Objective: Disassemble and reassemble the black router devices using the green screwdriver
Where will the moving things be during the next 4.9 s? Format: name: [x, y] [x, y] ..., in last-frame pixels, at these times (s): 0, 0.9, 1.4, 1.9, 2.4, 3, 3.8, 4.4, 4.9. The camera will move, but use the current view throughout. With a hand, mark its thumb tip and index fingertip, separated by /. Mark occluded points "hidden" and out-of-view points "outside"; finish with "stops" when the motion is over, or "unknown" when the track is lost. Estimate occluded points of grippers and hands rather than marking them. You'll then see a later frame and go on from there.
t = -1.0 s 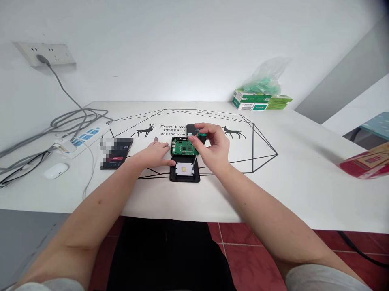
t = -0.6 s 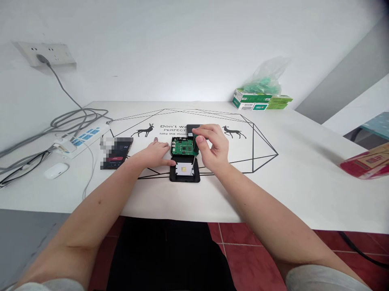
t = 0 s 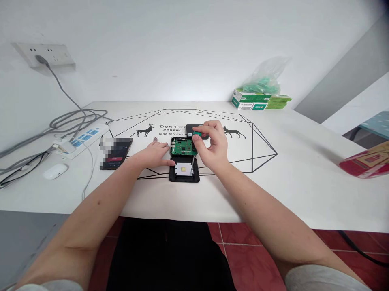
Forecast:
green screwdriver: [195, 144] [196, 144] [196, 144] [204, 142] [203, 133] hidden hidden hidden [210, 144]
black router cover with label: [184, 170] [184, 169] [184, 170] [184, 170] [187, 171] [176, 143] [169, 137] [184, 150] [182, 153]
black router body with green circuit board: [183, 147] [183, 147] [183, 147] [183, 147] [183, 147] [183, 147] [183, 157] [183, 162] [182, 164]
left hand: [176, 164]/[170, 152] [175, 164]/[170, 151] [176, 164]/[170, 151] [178, 160]/[176, 142] [188, 175]/[183, 172] [178, 136]/[175, 142] [169, 137]/[163, 130] [175, 165]/[177, 137] [173, 166]/[176, 142]
right hand: [195, 135]/[193, 131] [200, 136]/[189, 132] [195, 134]/[193, 132] [187, 136]/[202, 137] [196, 128]/[200, 121] [198, 147]/[196, 141] [189, 149]/[188, 152] [185, 163]/[181, 141] [183, 167]/[179, 146]

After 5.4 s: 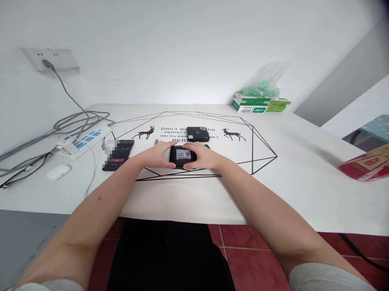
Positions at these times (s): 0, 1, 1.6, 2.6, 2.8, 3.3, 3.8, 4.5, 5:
left hand: [175, 168]/[178, 144] [175, 167]/[177, 147] [174, 166]/[175, 146] [172, 156]/[173, 143] [166, 144]/[170, 144] [169, 146]/[169, 150] [173, 147]/[174, 149] [175, 147]/[176, 149] [166, 145]/[169, 148]
right hand: [184, 168]/[179, 148] [184, 167]/[183, 146] [189, 165]/[187, 146] stops

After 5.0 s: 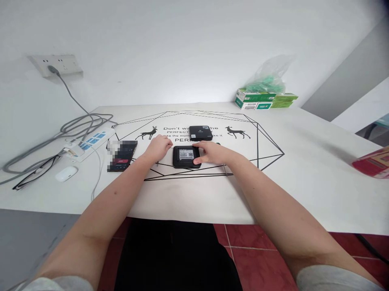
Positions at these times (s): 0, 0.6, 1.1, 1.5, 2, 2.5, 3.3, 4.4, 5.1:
left hand: [169, 145]/[172, 148] [171, 145]/[171, 149] [175, 155]/[171, 161] [179, 157]/[175, 161] [180, 157]/[174, 161] [172, 147]/[170, 152] [167, 145]/[167, 148] [179, 145]/[178, 146] [178, 150]/[179, 151]
right hand: [192, 162]/[190, 147] [192, 162]/[190, 147] [192, 162]/[190, 146] [192, 162]/[190, 146] [192, 162]/[190, 146] [192, 162]/[190, 146] [192, 162]/[190, 147] [194, 145]/[192, 147] [197, 149]/[192, 152]

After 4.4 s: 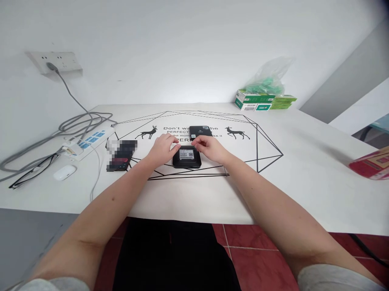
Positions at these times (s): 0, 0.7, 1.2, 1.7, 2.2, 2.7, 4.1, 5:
green screwdriver: hidden hidden [219, 153] [206, 126] [198, 128] stops
left hand: [179, 145]/[178, 146] [178, 150]/[179, 150] [186, 166]/[185, 150] [192, 168]/[192, 148] [192, 168]/[191, 147] [176, 138]/[176, 129] [178, 149]/[178, 148] [179, 149]/[178, 148]
right hand: [194, 145]/[192, 147] [196, 149]/[191, 152] [214, 147]/[216, 142] [209, 118]/[209, 111] [196, 123]/[194, 116] [200, 119]/[195, 117] [199, 123]/[195, 120] [191, 127]/[196, 120]

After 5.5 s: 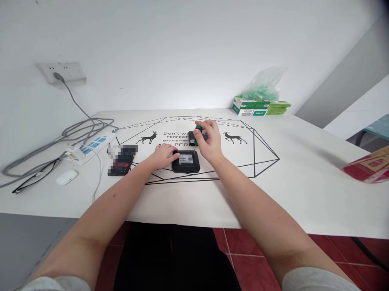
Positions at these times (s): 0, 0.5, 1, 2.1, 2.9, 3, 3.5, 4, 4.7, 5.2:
green screwdriver: [197, 136] [196, 136] [197, 134] [195, 136] [195, 135] [196, 135] [196, 135] [196, 135] [185, 142] [183, 145]
left hand: [179, 154]/[178, 153] [178, 154]/[178, 153] [178, 154]/[178, 153] [177, 175]/[178, 151] [177, 175]/[178, 151] [177, 175]/[178, 151] [177, 175]/[179, 151] [178, 175]/[179, 151] [182, 176]/[183, 153] [182, 177]/[184, 153]
right hand: [196, 130]/[194, 123] [202, 127]/[194, 124] [193, 131]/[194, 125] [197, 131]/[192, 125] [196, 131]/[194, 125] [193, 132]/[194, 125] [195, 133]/[195, 126] [193, 133]/[193, 124] [181, 142]/[182, 132] [178, 145]/[179, 135]

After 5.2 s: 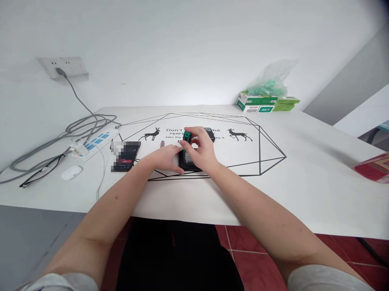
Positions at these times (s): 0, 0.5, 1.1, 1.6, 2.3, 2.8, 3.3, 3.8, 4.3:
green screwdriver: [187, 141] [188, 141] [189, 142] [188, 142] [188, 143] [188, 143] [186, 143] [188, 138] [195, 133]
black router cover with label: [190, 160] [191, 159] [191, 159] [192, 158] [191, 159] [191, 159] [191, 159] [192, 158] [199, 163]
black router body with green circuit board: [191, 170] [192, 170] [192, 170] [193, 170] [192, 170] [193, 170] [193, 170] [193, 169] [200, 175]
right hand: [182, 141]/[183, 131] [189, 136]/[187, 131] [186, 139]/[186, 132] [193, 135]/[183, 129] [184, 140]/[186, 134] [183, 141]/[183, 132] [184, 140]/[183, 132] [187, 137]/[187, 125] [193, 132]/[195, 120]

